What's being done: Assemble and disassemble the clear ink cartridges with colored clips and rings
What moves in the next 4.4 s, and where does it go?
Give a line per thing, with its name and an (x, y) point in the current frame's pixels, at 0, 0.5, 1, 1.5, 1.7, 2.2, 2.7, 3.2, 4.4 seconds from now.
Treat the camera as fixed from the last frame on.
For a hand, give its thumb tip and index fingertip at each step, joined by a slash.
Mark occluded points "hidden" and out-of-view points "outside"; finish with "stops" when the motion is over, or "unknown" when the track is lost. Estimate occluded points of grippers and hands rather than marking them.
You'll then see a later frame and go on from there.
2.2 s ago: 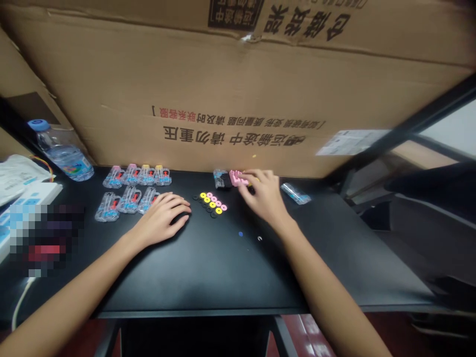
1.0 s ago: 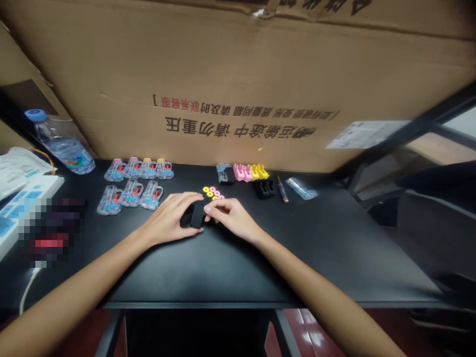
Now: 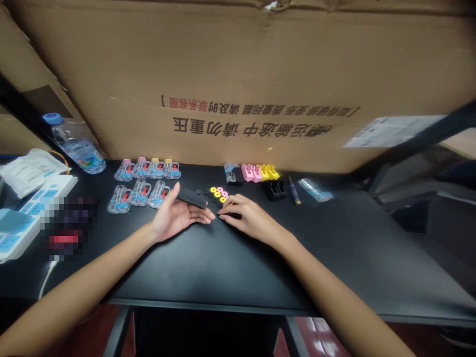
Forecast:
black plastic clip: (192, 197) (202, 217) (203, 217) (204, 216) (203, 216) (204, 217) (206, 218) (208, 208) (200, 205)
small black ring: (218, 212) (218, 209) (212, 211) (210, 211) (210, 211) (208, 212) (210, 213) hidden hidden
left hand: (178, 180)/(208, 208) (207, 231)/(206, 207) (209, 231)/(208, 208) (210, 232)/(207, 209) (209, 232)/(207, 208) (209, 231)/(208, 208) (211, 233)/(210, 207) (210, 228)/(210, 195) (200, 217)/(204, 192)
right hand: (221, 215)/(215, 216) (224, 212)/(213, 213) (218, 207)/(211, 207) (214, 210)/(213, 210) (214, 211)/(213, 202) (208, 214)/(207, 212) (213, 208)/(213, 202) (211, 217)/(210, 209) (217, 215)/(208, 213)

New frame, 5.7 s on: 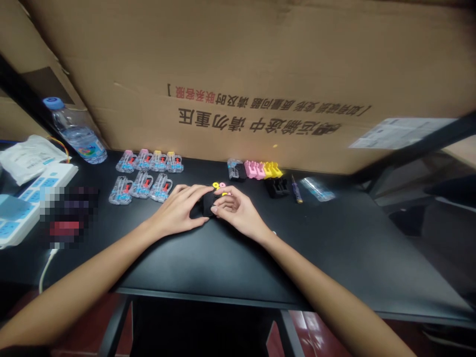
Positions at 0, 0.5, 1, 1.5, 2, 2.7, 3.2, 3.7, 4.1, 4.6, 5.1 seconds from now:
black plastic clip: (209, 204) (199, 196) (210, 197) (221, 204) (226, 196) (227, 195) (224, 201) (219, 201) (219, 203) (218, 202) (223, 206)
clear ink cartridge with red and blue insert: (161, 187) (161, 187) (161, 187) (161, 187) (166, 192) (191, 200) (202, 199) (203, 200) (202, 198) (202, 200) (214, 216)
small black ring: (213, 205) (203, 198) hidden hidden hidden hidden hidden hidden hidden hidden hidden
left hand: (206, 216)/(214, 192) (196, 205)/(202, 183) (208, 212)/(208, 183) (202, 208)/(207, 186) (171, 191)/(174, 179) (195, 213)/(193, 186) (201, 210)/(202, 186) (204, 211)/(206, 187) (204, 211)/(206, 186) (204, 212)/(208, 187) (202, 208)/(214, 197)
right hand: (211, 208)/(215, 196) (213, 204)/(205, 186) (220, 198)/(210, 187) (215, 214)/(207, 191) (219, 208)/(216, 187) (219, 205)/(219, 188) (221, 201)/(220, 190) (216, 204)/(219, 196) (214, 206)/(222, 200) (214, 207)/(218, 199) (220, 197)/(213, 191)

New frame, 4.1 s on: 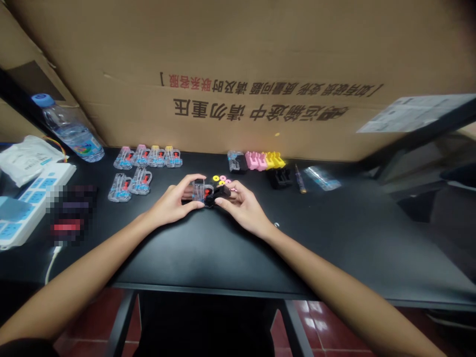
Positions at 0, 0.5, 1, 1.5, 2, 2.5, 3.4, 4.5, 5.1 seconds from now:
black plastic clip: (216, 196) (217, 196) (219, 200) (224, 183) (224, 183) (197, 189) (226, 165) stops
black plastic clip: (277, 178) (277, 178) (277, 178) (277, 178) (277, 178) (277, 178) (277, 178) (283, 174) (212, 202)
clear ink cartridge with red and blue insert: (201, 192) (202, 194) (214, 210) (207, 178) (207, 175) (193, 176) (221, 161) stops
clear ink cartridge with red and blue insert: (140, 181) (140, 181) (140, 181) (140, 181) (140, 181) (140, 181) (140, 181) (161, 180) (165, 185)
left hand: (205, 206)/(205, 179) (204, 207)/(208, 181) (202, 202)/(214, 190) (201, 188)/(195, 196) (202, 190)/(194, 197) (195, 189)/(180, 200) (188, 189)/(183, 195) (191, 184)/(188, 190) (216, 219)/(215, 187)
right hand: (215, 200)/(223, 193) (215, 201)/(219, 193) (220, 191)/(213, 184) (226, 187)/(228, 193) (225, 187)/(231, 199) (213, 204)/(206, 196) (216, 189)/(215, 171) (274, 171)/(276, 178) (215, 196)/(217, 204)

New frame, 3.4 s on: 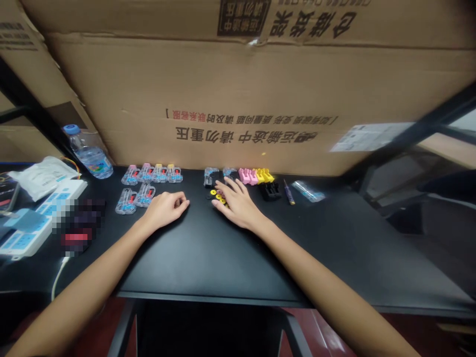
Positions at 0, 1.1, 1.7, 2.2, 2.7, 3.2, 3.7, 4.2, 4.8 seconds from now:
black plastic clip: (268, 191) (272, 189) (209, 213) (204, 216) stops
black plastic clip: (275, 190) (275, 190) (275, 190) (280, 187) (263, 185) (253, 194) stops
clear ink cartridge with red and blue insert: (145, 195) (165, 193) (168, 197) stops
left hand: (188, 202)/(183, 208) (190, 196)/(188, 202) (213, 228)/(211, 199) (207, 230)/(206, 206) (209, 232)/(212, 207) stops
right hand: (213, 201)/(212, 186) (264, 186)/(267, 192) (212, 207)/(214, 214) (272, 185)/(280, 182) (249, 184)/(258, 184) (218, 211)/(215, 210) (217, 211)/(211, 210) (210, 212)/(209, 211) (208, 213)/(210, 211)

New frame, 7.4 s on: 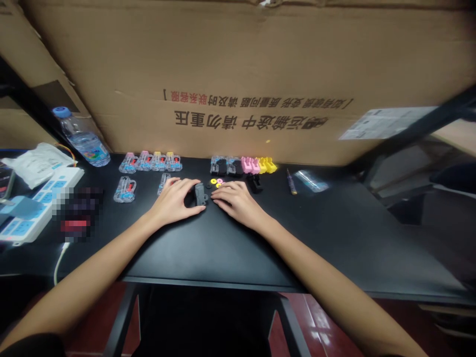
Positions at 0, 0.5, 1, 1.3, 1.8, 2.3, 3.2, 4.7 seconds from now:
black plastic clip: (200, 194) (200, 195) (204, 199) (204, 198) (204, 199) (206, 201) (211, 203) (216, 193)
clear ink cartridge with red and blue insert: (164, 183) (164, 183) (164, 183) (164, 183) (164, 183) (164, 183) (164, 183) (184, 193)
left hand: (204, 207)/(201, 183) (203, 207)/(203, 184) (206, 211)/(206, 189) (206, 211)/(205, 188) (206, 212)/(207, 189) (206, 214)/(209, 191) (211, 223)/(213, 185) (188, 209)/(183, 180)
right hand: (215, 200)/(209, 200) (214, 197)/(207, 197) (208, 203)/(204, 202) stops

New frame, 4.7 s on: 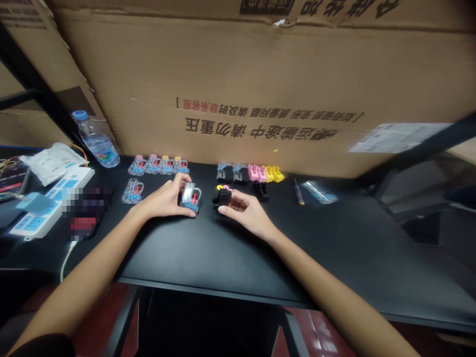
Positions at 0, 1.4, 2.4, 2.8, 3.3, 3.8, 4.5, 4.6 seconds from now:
black plastic clip: (223, 199) (221, 203) (223, 201) (220, 197) (217, 190) (221, 204) (269, 196) (258, 198)
clear ink cartridge with red and blue insert: (191, 197) (206, 201) (215, 204) (205, 192) (208, 181) (207, 196) (253, 186) (244, 186)
left hand: (195, 213)/(191, 184) (208, 212)/(213, 182) (202, 201)/(211, 179) (205, 202)/(202, 201) (207, 195)/(200, 203) (211, 210)/(207, 221) (254, 197)/(247, 207) (241, 202)/(235, 213)
right hand: (218, 209)/(219, 202) (213, 211)/(212, 199) (222, 198)/(218, 188) (222, 201)/(217, 191) (221, 199)/(223, 209) (233, 206)/(226, 217) (279, 204)/(265, 215) (264, 207)/(251, 218)

